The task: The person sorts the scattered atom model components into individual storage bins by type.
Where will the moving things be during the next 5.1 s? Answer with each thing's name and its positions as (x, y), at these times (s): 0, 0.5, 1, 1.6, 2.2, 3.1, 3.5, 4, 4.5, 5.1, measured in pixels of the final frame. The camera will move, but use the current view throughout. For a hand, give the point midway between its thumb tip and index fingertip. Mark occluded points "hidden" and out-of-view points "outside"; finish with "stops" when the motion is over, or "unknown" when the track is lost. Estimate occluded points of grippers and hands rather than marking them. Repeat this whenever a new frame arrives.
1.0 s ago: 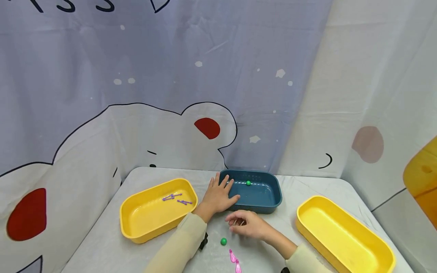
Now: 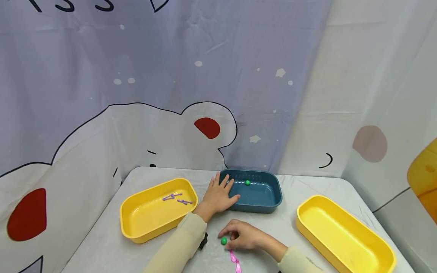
small green ball: (224, 241) (225, 238) (229, 230) (238, 214) (253, 191) (260, 178) (263, 176) (252, 184) stops
right hand: (220, 240) (221, 238) (224, 230) (234, 213) (248, 190) (255, 176) (259, 174) (267, 175) (285, 188) (308, 207)

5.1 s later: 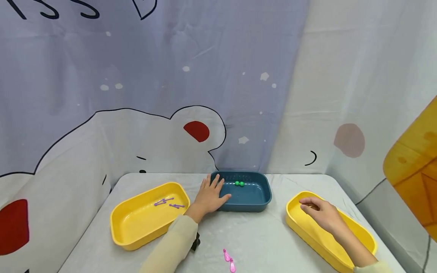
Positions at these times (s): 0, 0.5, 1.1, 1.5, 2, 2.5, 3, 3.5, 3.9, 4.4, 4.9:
pink teardrop-shaped model piece: (226, 255) (226, 255) (226, 255) (226, 255) (226, 255) (226, 255) (228, 254) (228, 254) (231, 245) (242, 238) (255, 226)
left hand: (225, 186) (229, 188) (232, 218) (228, 238) (227, 249) (228, 251) (226, 250) (223, 249) (226, 241) (237, 236) (252, 225)
right hand: (296, 202) (326, 214) (338, 230) (337, 232) (333, 228) stops

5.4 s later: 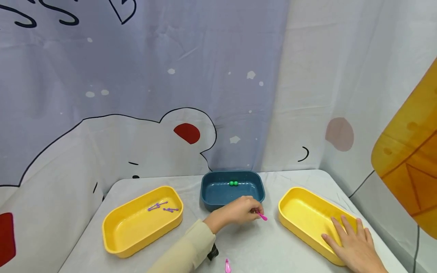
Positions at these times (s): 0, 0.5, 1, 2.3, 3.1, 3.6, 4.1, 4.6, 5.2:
pink teardrop-shaped model piece: (262, 216) (274, 205) (288, 203) (297, 214) stops
left hand: (258, 216) (269, 204) (282, 202) (281, 200) (246, 227) (226, 249) (226, 257) stops

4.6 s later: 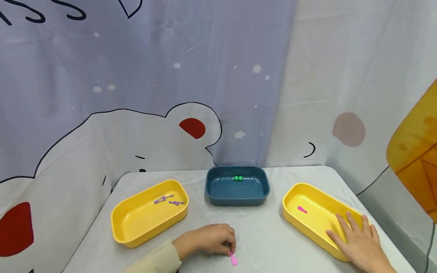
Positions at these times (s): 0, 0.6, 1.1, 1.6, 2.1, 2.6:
pink teardrop-shaped model piece: (234, 259) (235, 259) (247, 246) (270, 229) (291, 219) hidden
left hand: (229, 252) (231, 253) (244, 242) (265, 228) (284, 218) unknown

